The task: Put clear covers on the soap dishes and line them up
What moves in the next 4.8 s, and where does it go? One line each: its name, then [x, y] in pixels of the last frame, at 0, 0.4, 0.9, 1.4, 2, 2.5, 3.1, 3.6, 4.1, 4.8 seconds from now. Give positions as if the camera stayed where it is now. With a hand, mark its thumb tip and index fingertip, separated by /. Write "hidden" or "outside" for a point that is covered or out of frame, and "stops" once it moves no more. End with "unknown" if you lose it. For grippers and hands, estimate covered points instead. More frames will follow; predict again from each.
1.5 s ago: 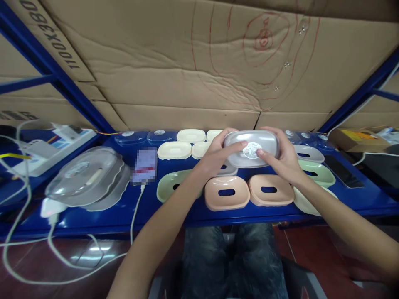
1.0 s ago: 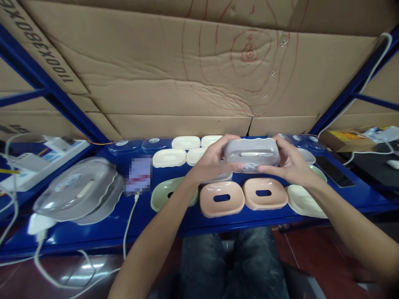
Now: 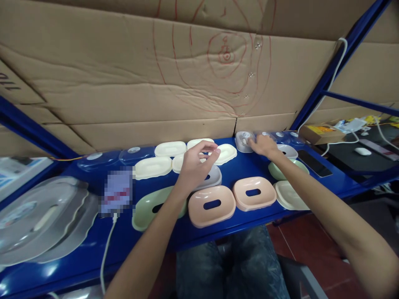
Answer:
clear cover with sticker: [264, 136] [264, 136] [264, 136] [264, 136] [267, 137] [269, 137] [272, 132] [250, 159] stops
cream soap dish base: [226, 154] [226, 154] [226, 154] [226, 154] [226, 154] [226, 154] [226, 154] [227, 152] [226, 150] [228, 135]
gray slotted soap tray: [287, 152] [287, 152] [287, 152] [287, 152] [287, 152] [287, 152] [287, 152] [287, 152] [289, 144] [291, 134]
left hand: [221, 150]/[218, 149] [222, 151]/[219, 150] [222, 151]/[220, 150] [222, 153]/[221, 153] [223, 154]/[222, 155] [219, 153]/[219, 151] [216, 151]/[213, 148] [230, 164]/[227, 151] [231, 164]/[227, 150] [229, 148]/[229, 134]
right hand: [248, 137]/[257, 140] [245, 147]/[250, 138] [260, 139]/[267, 133] [266, 145]/[280, 145] [261, 142]/[269, 136] [264, 137]/[269, 135] [277, 133]/[273, 128] [259, 167]/[248, 160] unknown

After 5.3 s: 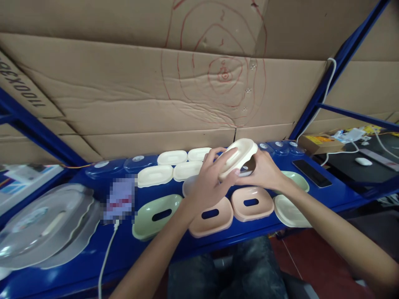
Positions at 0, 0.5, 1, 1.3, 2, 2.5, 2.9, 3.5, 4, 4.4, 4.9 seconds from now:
cream soap dish base: [238, 158] [239, 167] [245, 171] [237, 166] [221, 157] [228, 173] [225, 171] [224, 171] [226, 161] [228, 163] [214, 156]
gray slotted soap tray: [247, 166] [239, 181] [247, 184] [242, 177] [274, 154] [229, 160] [227, 160] [228, 161] [225, 165] [231, 167] [214, 157]
left hand: [237, 170]/[238, 152] [237, 170]/[239, 159] [247, 193]/[246, 166] [243, 183]/[240, 160] [224, 162]/[212, 149] [235, 176]/[214, 147] [225, 165]/[214, 147] [230, 171]/[214, 144] [221, 159]/[218, 154] [225, 163]/[225, 155] [211, 155]/[208, 148]
right hand: [230, 178]/[235, 154] [233, 178]/[246, 149] [269, 150]/[255, 147] [253, 151]/[245, 149] [306, 139]/[283, 145] [247, 148]/[236, 153] [249, 147]/[233, 154] [237, 155]/[230, 155] [232, 159]/[235, 147] [234, 159]/[236, 155] [245, 172]/[242, 159]

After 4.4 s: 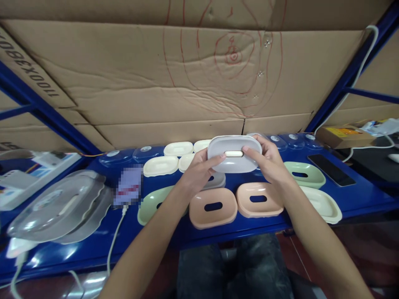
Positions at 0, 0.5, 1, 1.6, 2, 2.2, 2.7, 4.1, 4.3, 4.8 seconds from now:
clear cover with sticker: [255, 162] [255, 162] [251, 161] [219, 155] [223, 157] [223, 157] [218, 156] [227, 152] [237, 148] [243, 145]
cream soap dish base: [234, 154] [219, 146] [220, 155] [224, 157] [227, 160] [226, 160] hidden hidden hidden hidden
gray slotted soap tray: [234, 154] [218, 145] [217, 154] [220, 157] [222, 161] [220, 161] [213, 161] [227, 157] [238, 151] [243, 148]
left hand: [230, 153]/[230, 145] [216, 145]/[213, 137] [205, 139]/[210, 141] [204, 140]/[218, 142] [209, 140]/[221, 143] [210, 139]/[222, 143] [225, 148]/[222, 145] [227, 153]/[215, 139] [238, 144]/[225, 135] [246, 142]/[233, 141]
right hand: [240, 149]/[243, 146] [253, 165]/[250, 151] [252, 169]/[251, 153] [225, 172]/[225, 144] [228, 172]/[227, 145] [229, 174]/[227, 145] [227, 176]/[224, 146] [310, 202]/[313, 179] [298, 195]/[297, 178] [294, 191]/[295, 177]

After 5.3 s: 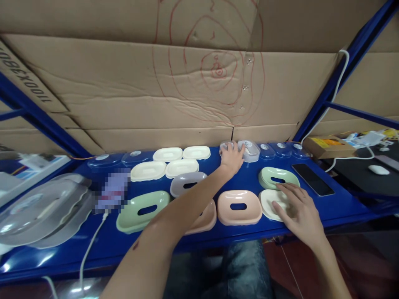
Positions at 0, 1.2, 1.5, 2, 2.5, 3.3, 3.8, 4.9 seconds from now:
peach slotted soap tray: [198, 216] [198, 216] [198, 216] [198, 216] [197, 216] [214, 158] [217, 167] [213, 166]
peach slotted soap tray: [239, 208] [239, 208] [239, 208] [239, 208] [239, 208] [233, 199] [227, 192] [226, 187]
green slotted soap tray: [279, 179] [279, 179] [279, 179] [279, 179] [279, 179] [279, 179] [279, 179] [253, 173]
cream soap dish base: [279, 205] [279, 205] [279, 205] [279, 205] [279, 205] [279, 205] [279, 205] [262, 197]
left hand: [243, 160]/[244, 145] [250, 160]/[253, 144] [250, 179]/[249, 162] [183, 239]/[185, 209] [196, 234]/[200, 211] [213, 162]/[211, 160] [213, 168]/[218, 169] [221, 206]/[225, 191]
right hand: [275, 201]/[276, 187] [276, 201]/[277, 187] [278, 201]/[278, 187] [283, 201]/[283, 189] [238, 225]/[232, 198] [231, 212]/[226, 197] [225, 207]/[222, 192] [249, 191]/[247, 176]

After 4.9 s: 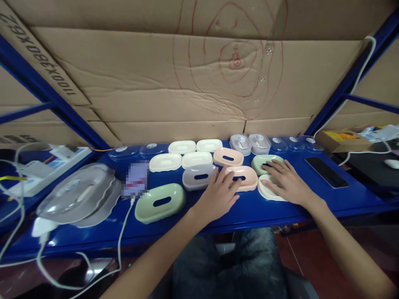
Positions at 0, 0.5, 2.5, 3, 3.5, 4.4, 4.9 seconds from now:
cream soap dish base: [276, 188] [277, 186] [284, 184] stops
cream soap dish base: [197, 160] [197, 160] [197, 160] [198, 159] [200, 156] [197, 135] [196, 133]
gray slotted soap tray: [199, 177] [199, 177] [199, 177] [199, 177] [199, 177] [205, 177] [225, 144]
left hand: [238, 194]/[241, 181] [237, 193]/[242, 181] [202, 170]/[202, 156] [189, 169]/[197, 160] [192, 166]/[200, 150] [198, 150]/[189, 126] [194, 141]/[188, 131]
right hand: [264, 181]/[260, 168] [265, 170]/[261, 168] [276, 144]/[277, 141] unknown

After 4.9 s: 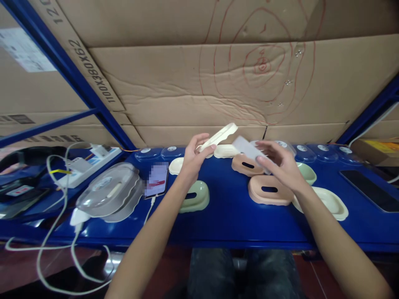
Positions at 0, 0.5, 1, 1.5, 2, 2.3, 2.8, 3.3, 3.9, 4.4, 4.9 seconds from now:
cream soap dish base: [218, 138] [232, 164] [238, 161] [239, 160] [227, 156] [227, 156] [226, 155] [235, 163] [233, 165] [233, 165] hidden
gray slotted soap tray: [251, 151] [241, 160] [238, 161] [239, 160] [227, 155] [227, 156] [226, 155] [237, 163] [235, 166] [235, 167] [237, 161]
clear cover with sticker: [304, 152] [304, 152] [304, 152] [304, 152] [305, 151] [303, 150] [306, 150] [239, 156] [235, 159] [235, 162] [235, 157]
left hand: [215, 146]/[209, 136] [239, 175]/[231, 142] [232, 154]/[229, 142] [233, 158]/[234, 152] [219, 148]/[223, 144] [219, 149]/[223, 145] [218, 148]/[221, 143] [215, 144]/[230, 149] [221, 145]/[234, 150] [225, 149]/[232, 150] [228, 151]/[230, 149]
right hand: [255, 157]/[255, 145] [243, 172]/[239, 154] [235, 178]/[236, 154] [252, 157]/[250, 148] [301, 153]/[304, 147] [294, 157]/[301, 150] [300, 150]/[304, 145] [258, 163]/[254, 145] [244, 175]/[240, 156] [243, 176]/[240, 158] [245, 166]/[248, 145]

